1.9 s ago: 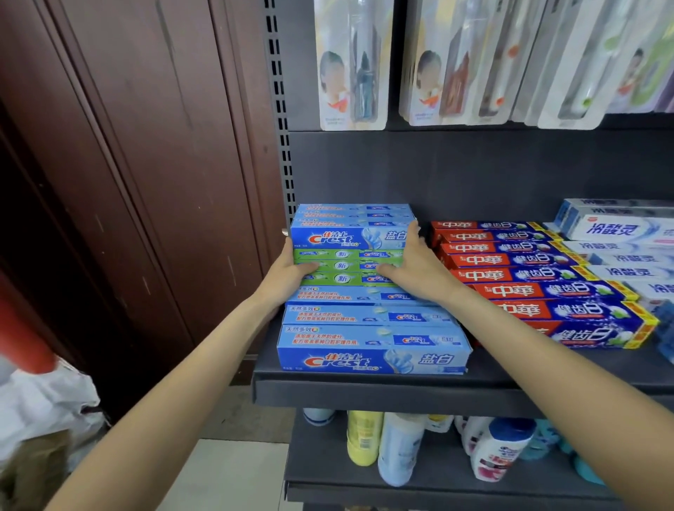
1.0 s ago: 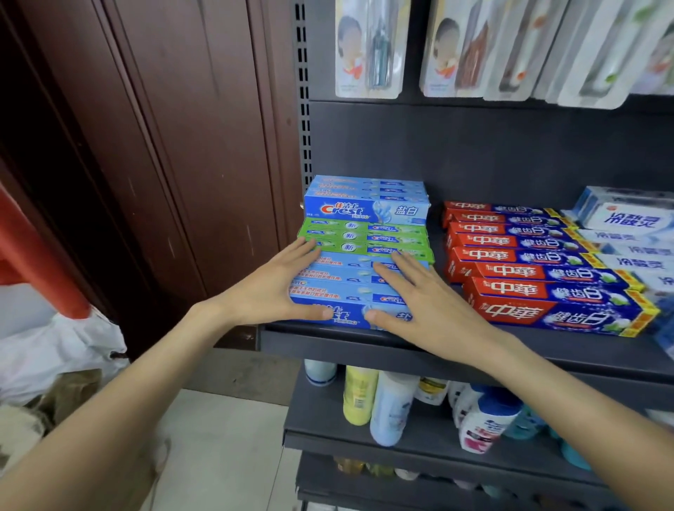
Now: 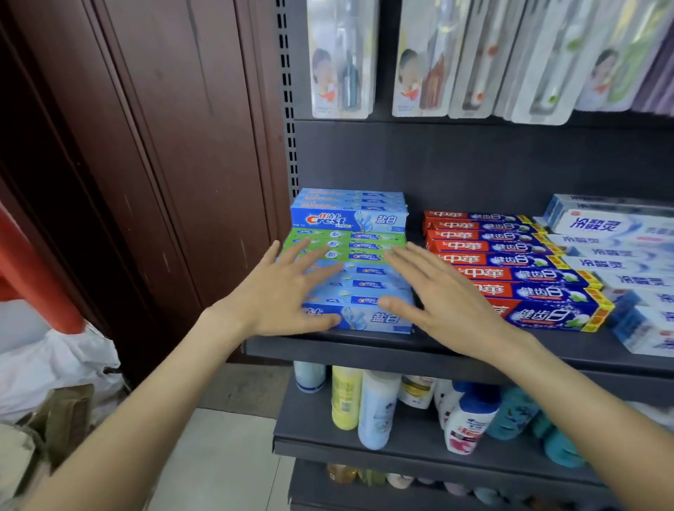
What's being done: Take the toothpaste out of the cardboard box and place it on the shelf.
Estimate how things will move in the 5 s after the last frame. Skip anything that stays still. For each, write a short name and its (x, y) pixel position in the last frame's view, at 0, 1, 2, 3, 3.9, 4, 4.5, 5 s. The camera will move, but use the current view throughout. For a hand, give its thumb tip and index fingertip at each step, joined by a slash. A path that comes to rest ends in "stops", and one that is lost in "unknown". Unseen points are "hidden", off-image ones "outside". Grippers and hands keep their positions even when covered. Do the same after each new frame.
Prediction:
red and blue toothpaste boxes: (505, 269) (496, 268) (472, 275) (475, 270) (479, 272) (484, 269) (495, 266) (490, 263)
left hand: (340, 315)/(347, 257) (508, 313)/(473, 254) (479, 242)/(450, 213) (475, 246)/(452, 221) (475, 247)/(448, 219) (477, 242)/(452, 217) (529, 302)/(482, 244) (506, 313)/(474, 248)
right hand: (381, 298)/(382, 249) (517, 277)/(520, 256) (478, 231)/(488, 213) (486, 237)/(503, 222) (487, 234)/(503, 219) (509, 225)/(519, 209) (540, 286)/(551, 259) (514, 278)/(525, 253)

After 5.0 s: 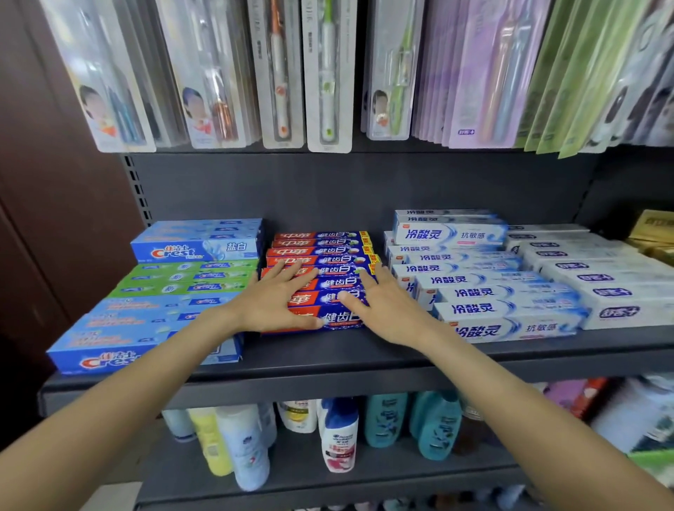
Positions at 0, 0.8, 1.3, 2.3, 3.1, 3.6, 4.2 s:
white and light blue toothpaste boxes: (474, 276) (474, 276) (474, 276) (474, 276) (474, 276) (475, 275) (456, 286)
left hand: (326, 326)/(317, 266) (323, 263)/(304, 240) (323, 268)/(303, 241) (332, 317)/(328, 271) (369, 294)/(354, 256) (436, 240)/(417, 201) (428, 244)/(402, 208)
right hand: (339, 292)/(360, 266) (342, 263)/(362, 243) (336, 262)/(356, 253) (381, 307)/(379, 273) (446, 289)/(438, 263) (507, 246)/(503, 209) (460, 242)/(460, 207)

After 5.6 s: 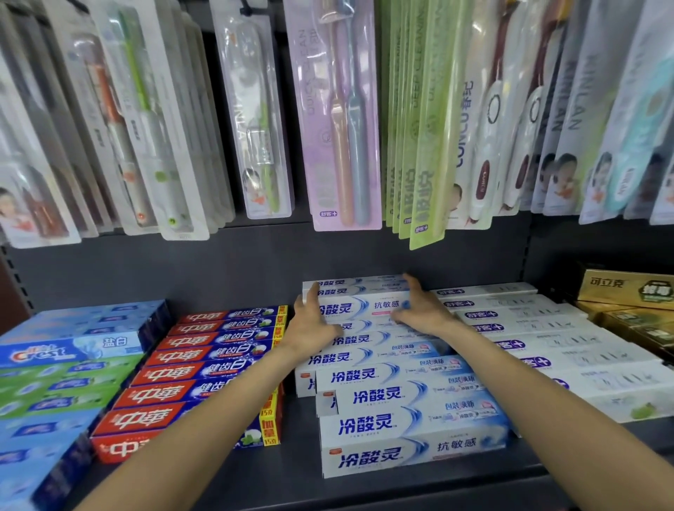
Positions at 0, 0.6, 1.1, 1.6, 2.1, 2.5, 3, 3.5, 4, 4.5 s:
left hand: (341, 329)/(317, 280) (344, 352)/(318, 318) (349, 351)/(319, 324) (361, 364)/(342, 335) (369, 372)/(343, 340) (356, 372)/(341, 343) (360, 370)/(332, 338) (355, 370)/(330, 338) (392, 458)/(374, 378) (385, 440)/(393, 387)
right hand: (390, 311)/(404, 271) (436, 326)/(445, 328) (403, 340)/(413, 317) (446, 362)/(439, 350) (424, 364)/(424, 336) (426, 378)/(427, 347) (409, 370)/(425, 336) (406, 369)/(419, 338) (450, 435)/(435, 374) (495, 450)/(477, 412)

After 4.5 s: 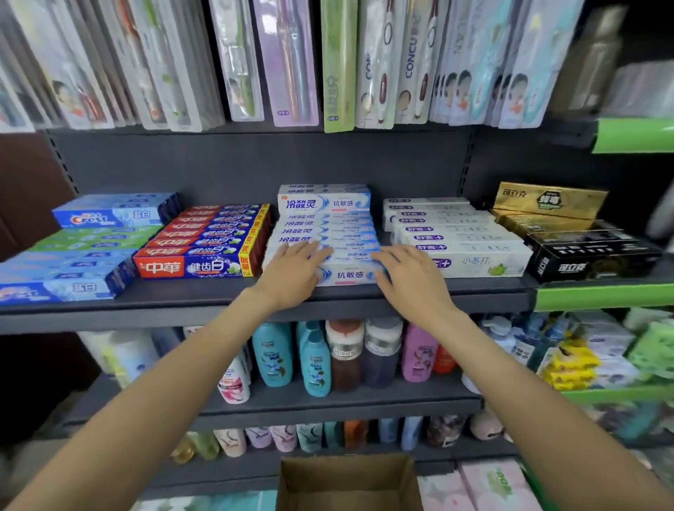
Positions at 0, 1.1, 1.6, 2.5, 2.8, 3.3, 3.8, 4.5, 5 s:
white toothpaste boxes with purple logos: (451, 237) (452, 238) (448, 237) (437, 243) (453, 232) (453, 231) (445, 233) stops
left hand: (317, 271)/(328, 244) (461, 269)/(435, 224) (463, 233)/(433, 217) (428, 213)/(404, 199) (452, 219)/(437, 210) (454, 258)/(439, 223) (453, 260)/(435, 218) (437, 227)/(414, 212) (434, 228)/(410, 215)
right hand: (380, 273)/(377, 256) (456, 221)/(458, 209) (448, 207)/(449, 196) (435, 202)/(439, 200) (485, 211)/(479, 202) (472, 242)/(468, 224) (456, 215)/(460, 207) (451, 215)/(451, 209) (451, 218)/(451, 213)

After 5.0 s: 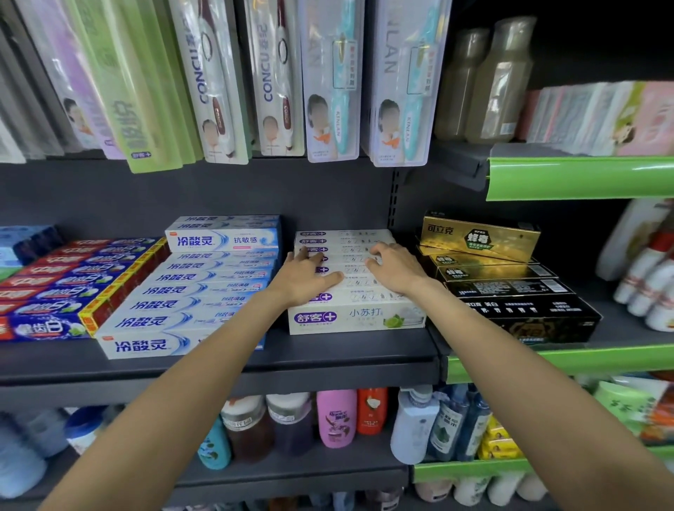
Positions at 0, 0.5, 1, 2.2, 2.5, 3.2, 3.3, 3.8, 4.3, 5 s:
gold and black toothpaste boxes: (500, 280) (500, 280) (500, 280) (489, 279) (476, 276) (475, 276) (473, 276) (487, 275) (499, 273) (481, 273)
left hand: (340, 273)/(322, 254) (373, 321)/(363, 265) (382, 317)/(365, 261) (460, 256)/(438, 232) (455, 251)/(429, 230) (466, 253)/(441, 239) (464, 254)/(440, 239) (480, 255)/(448, 244) (509, 288)/(474, 259) (494, 263)/(455, 243)
right hand: (365, 259)/(371, 251) (392, 273)/(394, 254) (400, 278)/(398, 258) (503, 249)/(485, 237) (464, 245)/(452, 233) (495, 254)/(488, 237) (491, 252)/(487, 236) (524, 258)/(517, 239) (537, 285)/(527, 261) (507, 252)/(502, 234)

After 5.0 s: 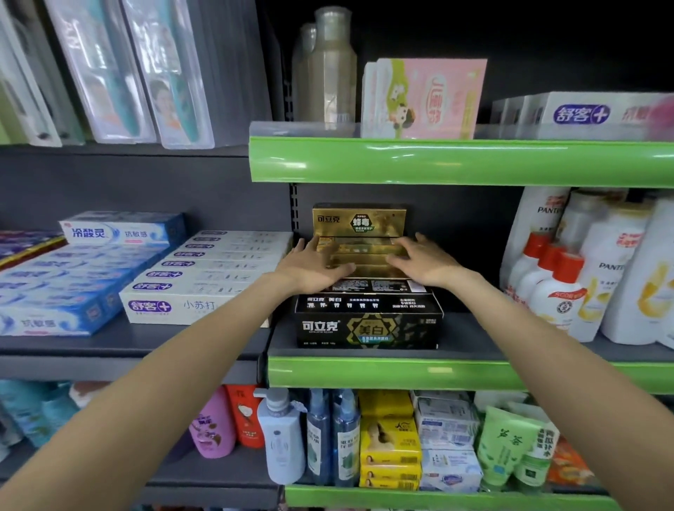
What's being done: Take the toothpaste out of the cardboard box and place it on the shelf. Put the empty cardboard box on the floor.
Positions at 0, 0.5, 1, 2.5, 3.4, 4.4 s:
gold and black toothpaste boxes: (364, 277) (366, 282) (366, 280) (291, 303) hidden hidden
left hand: (357, 263)/(338, 245) (349, 250)/(332, 230) (346, 244)/(331, 235) outside outside unknown
right hand: (384, 255)/(393, 239) (374, 247)/(380, 238) (375, 242)/(384, 235) outside outside unknown

